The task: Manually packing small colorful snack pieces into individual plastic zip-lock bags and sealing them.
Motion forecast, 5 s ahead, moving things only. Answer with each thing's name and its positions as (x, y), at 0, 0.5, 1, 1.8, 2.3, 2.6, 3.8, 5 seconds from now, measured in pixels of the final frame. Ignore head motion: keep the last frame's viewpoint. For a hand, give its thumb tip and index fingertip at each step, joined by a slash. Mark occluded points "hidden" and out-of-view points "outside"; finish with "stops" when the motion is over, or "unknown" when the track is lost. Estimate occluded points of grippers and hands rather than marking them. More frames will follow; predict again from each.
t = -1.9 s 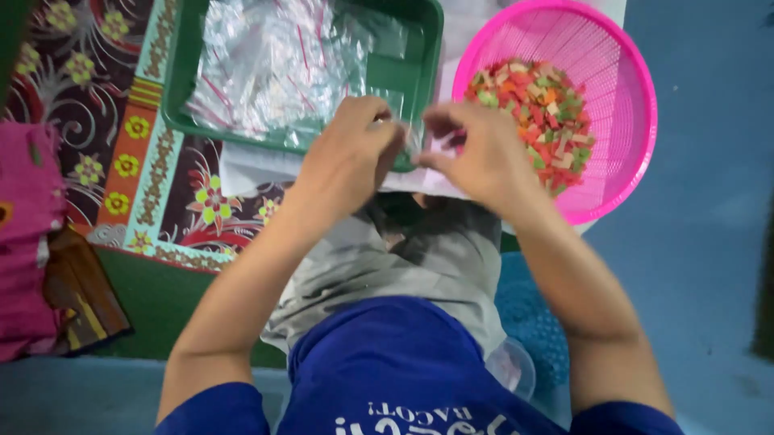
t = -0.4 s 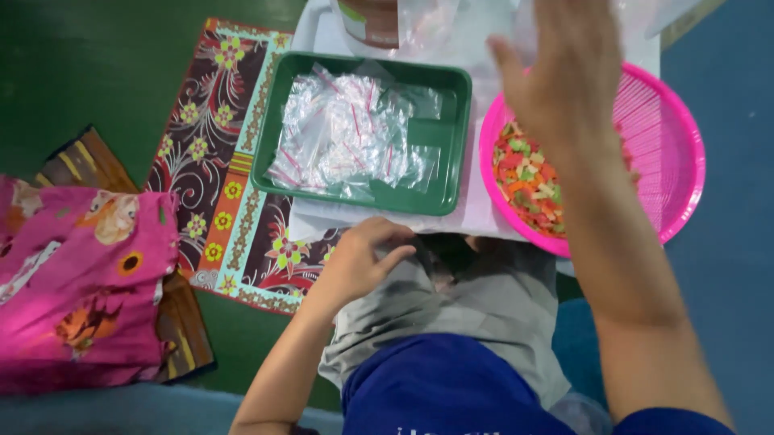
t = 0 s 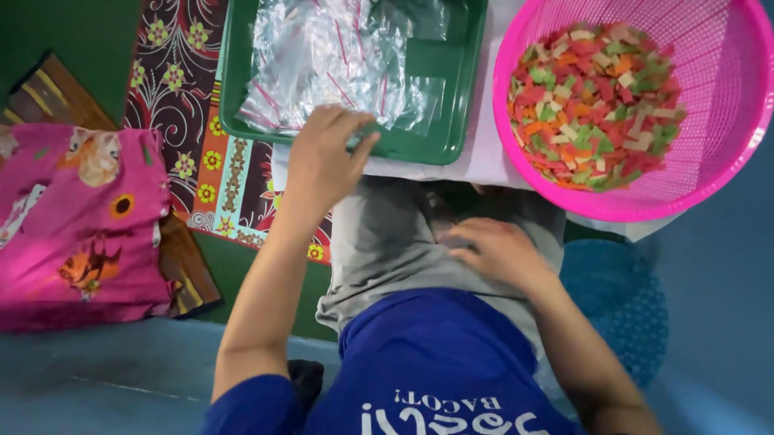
small clear zip-lock bag: hidden (376, 96) (454, 192) (458, 226) (463, 237) (446, 202) (413, 148) (445, 128)
small red snack piece: hidden hidden hidden hidden hidden hidden (587, 117) (439, 119)
left hand: (379, 136)/(376, 122) (372, 104)/(369, 103) (441, 222)/(436, 210) (446, 234)/(451, 235) (443, 244)/(440, 245) (433, 217)/(442, 204) (404, 152)/(408, 147) (434, 127)/(427, 102)
right hand: (458, 255)/(454, 238) (462, 248)/(476, 250) (440, 241)/(451, 227) (456, 241)/(462, 242) (483, 244)/(485, 234) (569, 143)/(577, 118) (598, 130)/(600, 112) (446, 113)/(450, 98)

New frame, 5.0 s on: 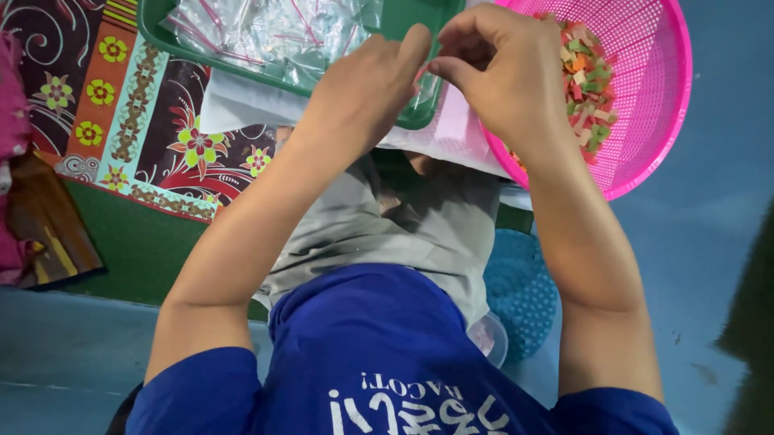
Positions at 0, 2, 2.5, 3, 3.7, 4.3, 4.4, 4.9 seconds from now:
small clear zip-lock bag: (393, 56) (393, 56) (393, 56) (388, 51) (405, 176) (435, 190) (420, 183) (419, 199)
left hand: (409, 84)/(409, 51) (385, 151)/(392, 122) (363, 109)/(361, 90) (381, 76)/(371, 71) (365, 173)/(368, 154) (402, 215)/(403, 210) (403, 219)/(398, 214) (394, 213)/(392, 212)
right hand: (430, 68)/(440, 50) (769, 72)/(752, 66) (406, 225)/(399, 206) (409, 229)/(431, 231) (411, 195)/(415, 188) (422, 204)/(436, 205) (403, 217)/(418, 212) (417, 213)/(418, 216)

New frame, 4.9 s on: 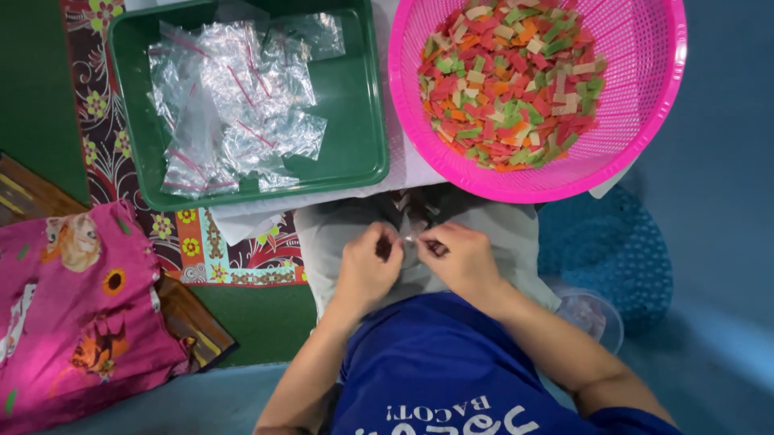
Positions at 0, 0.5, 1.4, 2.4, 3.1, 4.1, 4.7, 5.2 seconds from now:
small clear zip-lock bag: (408, 232) (407, 250) (308, 254) (296, 194) (297, 198) (349, 271) (383, 229) hidden
small snack piece: hidden hidden (510, 117) (362, 132) (328, 158) hidden hidden hidden
left hand: (401, 245)/(398, 245) (399, 265)/(407, 259) (340, 239)/(337, 231) (329, 170)/(305, 153) (328, 167)/(305, 153) (369, 241)/(371, 229) (373, 241)/(362, 207) (362, 258)/(363, 237)
right hand: (418, 241)/(421, 243) (422, 253)/(435, 260) (521, 124)/(519, 106) (374, 143)/(368, 125) (336, 153)/(326, 140) (389, 238)/(387, 228) (429, 172)/(429, 177) outside

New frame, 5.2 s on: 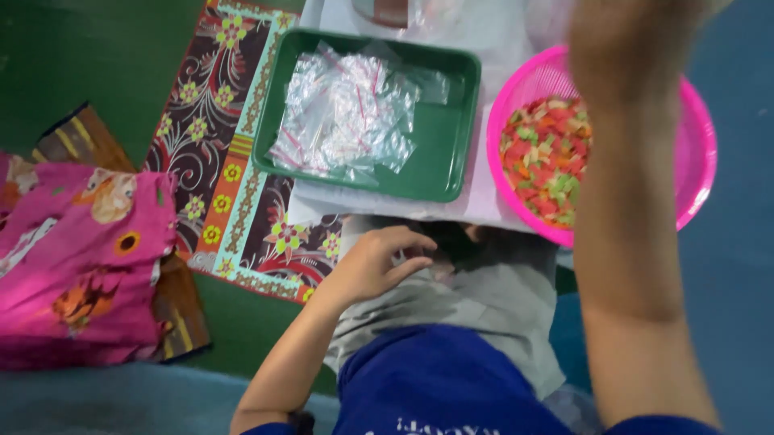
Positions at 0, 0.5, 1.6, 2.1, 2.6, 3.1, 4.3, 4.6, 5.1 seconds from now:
small clear zip-lock bag: hidden hidden (433, 269) (444, 277) (437, 267) (446, 281) (421, 229) (414, 197) (429, 193)
small red snack piece: hidden hidden hidden hidden hidden hidden (529, 192) (543, 172) (439, 171)
left hand: (424, 266)/(430, 248) (374, 198)/(373, 184) (426, 269)/(420, 244) (435, 278)/(432, 278) (440, 294)/(439, 288) (440, 296)/(437, 288) (410, 242)/(411, 235) (407, 209)/(407, 203) (423, 194)/(415, 173)
right hand: (682, 64)/(680, 63) (451, 309)/(447, 297) (454, 257)/(454, 255) (445, 276)/(452, 262) (446, 286)/(450, 281) (452, 294)/(459, 293) (538, 197)/(535, 190) (547, 182)/(545, 166) (444, 181)/(445, 167)

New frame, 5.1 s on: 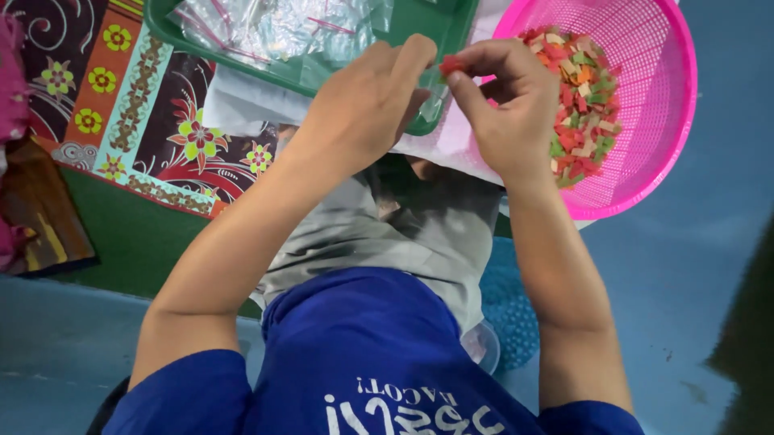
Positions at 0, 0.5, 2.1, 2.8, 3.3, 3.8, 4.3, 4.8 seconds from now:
small clear zip-lock bag: hidden hidden hidden hidden (333, 25) (401, 102) (406, 174) (409, 184)
left hand: (421, 94)/(423, 60) (422, 106)/(415, 102) (387, 161)/(395, 135) (341, 41)/(336, 4) (330, 27)/(329, 16) (363, 124)/(366, 110) (408, 209)/(407, 201) (399, 196)/(399, 194)
right hand: (452, 82)/(462, 62) (439, 115)/(462, 83) unknown

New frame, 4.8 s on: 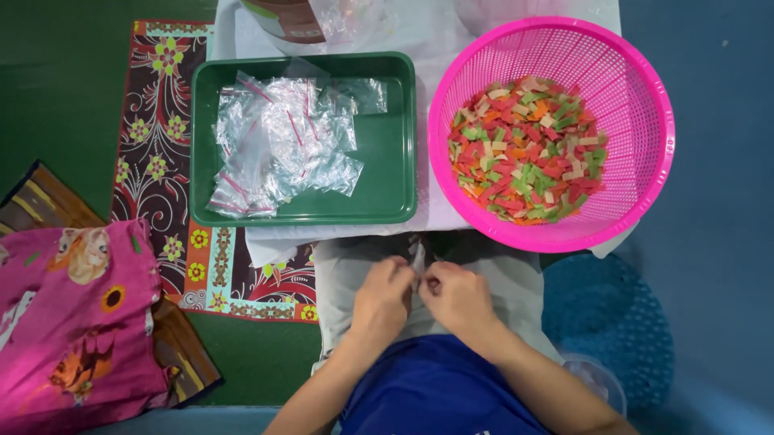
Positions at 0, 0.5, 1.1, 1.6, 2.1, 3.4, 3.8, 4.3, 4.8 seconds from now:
small clear zip-lock bag: (417, 262) (413, 293) (403, 275) (395, 275) (374, 269) (369, 190) (381, 193) (381, 193) (384, 199)
small orange snack piece: hidden hidden hidden hidden (512, 169) (465, 157) (377, 182) (373, 187) hidden
left hand: (410, 276)/(409, 275) (405, 292)/(401, 293) (400, 287)/(404, 284) (388, 285)/(390, 274) (370, 277)/(367, 271) (364, 192)/(356, 175) (374, 194)/(364, 169) (373, 192)/(366, 178) (373, 210)/(377, 196)
right hand: (424, 279)/(430, 284) (420, 295)/(420, 277) (410, 284)/(413, 271) (516, 181)/(520, 155) (521, 174)/(517, 154) (476, 158)/(470, 140) (390, 177)/(373, 162) (388, 187)/(370, 163) (387, 204)/(385, 183)

